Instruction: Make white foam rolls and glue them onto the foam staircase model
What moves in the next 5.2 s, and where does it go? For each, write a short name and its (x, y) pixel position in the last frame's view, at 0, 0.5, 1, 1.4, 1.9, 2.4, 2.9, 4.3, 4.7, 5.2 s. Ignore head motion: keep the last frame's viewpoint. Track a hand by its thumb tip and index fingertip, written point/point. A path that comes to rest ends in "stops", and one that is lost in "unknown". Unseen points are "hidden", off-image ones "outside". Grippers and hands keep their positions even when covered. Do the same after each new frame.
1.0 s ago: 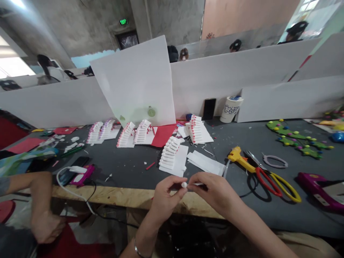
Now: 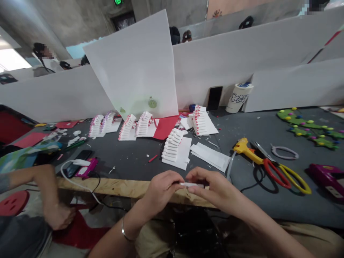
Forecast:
small white foam roll: (188, 184) (183, 184) (183, 181) (181, 189) (181, 187) (181, 185) (188, 177) (195, 161) (192, 164) (195, 163)
left hand: (183, 185)/(185, 186) (181, 187)/(183, 189) (187, 185)/(185, 181) (182, 190)/(184, 190) (178, 187)/(179, 190) (178, 187)/(179, 190) (183, 182)/(183, 185) (194, 163)/(194, 164) stops
right hand: (187, 189)/(186, 183) (185, 186)/(187, 193) (184, 183)/(188, 189) (183, 192)/(186, 197) (181, 187)/(185, 192) (180, 187)/(183, 190) (183, 181)/(186, 184) (195, 164)/(194, 160) (195, 165)/(194, 167) (195, 164)/(197, 166)

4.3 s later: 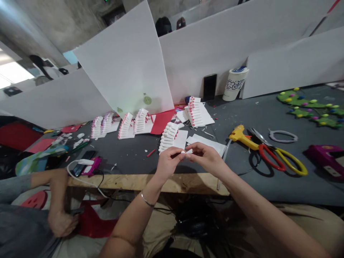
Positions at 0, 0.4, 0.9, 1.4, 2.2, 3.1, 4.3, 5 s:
small white foam roll: (186, 152) (185, 155) (188, 154) (187, 154) (184, 156) (178, 156) (180, 155) (182, 152)
scissors with red and yellow handles: (270, 150) (270, 150) (270, 150) (270, 150) (270, 150) (286, 139) (214, 176) (219, 175)
left hand: (186, 154)/(186, 155) (185, 157)/(187, 157) (187, 156)/(189, 156) (185, 158)/(187, 157) (185, 158)/(185, 156) (177, 156)/(177, 155) (178, 158)/(181, 156) (180, 156)/(181, 153)
right hand: (185, 155)/(186, 151) (187, 157)/(186, 158) (187, 155)/(190, 157) (186, 155)/(189, 158) (186, 154)/(187, 157) (275, 143)/(282, 135) (207, 184)/(205, 173) (210, 180)/(209, 173)

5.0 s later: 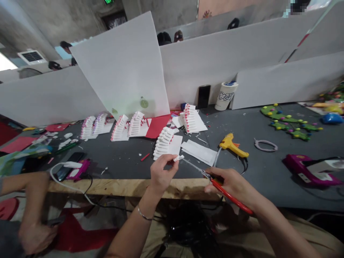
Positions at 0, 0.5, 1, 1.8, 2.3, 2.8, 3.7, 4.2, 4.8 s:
small white foam roll: (178, 158) (175, 158) (167, 164) (168, 165) (169, 165) (171, 163) stops
scissors with red and yellow handles: (215, 181) (228, 159) (241, 148) (247, 147) stops
yellow hot glue gun: (230, 144) (230, 144) (230, 144) (228, 143) (216, 156) (196, 178) (197, 182) (197, 184) (224, 146)
left hand: (176, 162)/(177, 158) (177, 160)/(174, 157) (166, 165)/(167, 164) (168, 165)/(168, 166) (168, 165)/(169, 166) (170, 163)/(173, 163) stops
right hand: (204, 186)/(203, 179) (217, 161)/(221, 154) (240, 146)/(243, 141) (231, 148)/(235, 144) unknown

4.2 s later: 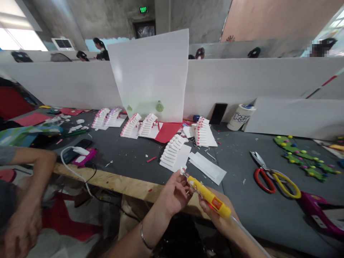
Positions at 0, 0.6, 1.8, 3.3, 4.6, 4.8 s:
small white foam roll: (183, 170) (181, 170) (194, 182) (197, 180) (201, 185) (200, 185)
yellow hot glue gun: (210, 198) (235, 165) (239, 169) stops
left hand: (181, 171)/(184, 172) (180, 171)/(181, 172) (192, 181)/(192, 186) (195, 182)/(195, 185) (200, 187)/(199, 189) (200, 187)/(200, 190)
right hand: (199, 201)/(203, 206) (230, 169)/(241, 173) (199, 182)/(196, 186) (202, 184)/(196, 183) (203, 187)/(202, 189) (203, 187)/(202, 190)

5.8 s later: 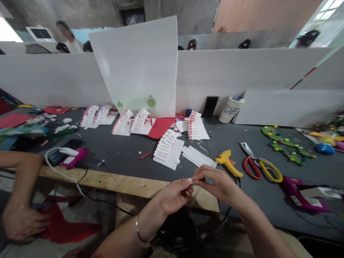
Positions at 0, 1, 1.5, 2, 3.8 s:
small white foam roll: (192, 180) (186, 174) (182, 173) (180, 174) (174, 166)
left hand: (191, 182)/(191, 183) (187, 177)/(186, 174) (184, 175)/(182, 173) (179, 176)/(183, 174) (175, 168)/(174, 169)
right hand: (195, 180)/(195, 184) (207, 167)/(206, 170) (232, 175)/(235, 171) (232, 169)/(231, 165) unknown

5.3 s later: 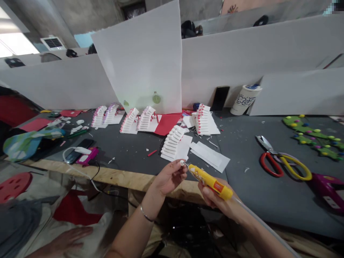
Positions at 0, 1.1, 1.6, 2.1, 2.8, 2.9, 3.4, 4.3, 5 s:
small white foam roll: (182, 163) (182, 163) (181, 163) (181, 163) (182, 163) (182, 163) (181, 163) (157, 156) (162, 156)
yellow hot glue gun: (212, 182) (212, 183) (212, 184) (212, 184) (212, 184) (211, 184) (210, 184) hidden (228, 150)
left hand: (182, 164)/(183, 164) (182, 166)/(184, 164) (182, 166)/(183, 164) (182, 166)/(183, 164) (182, 166)/(183, 164) (182, 166)/(184, 164) (182, 166)/(183, 164) (159, 159)/(158, 157) (161, 159)/(161, 157)

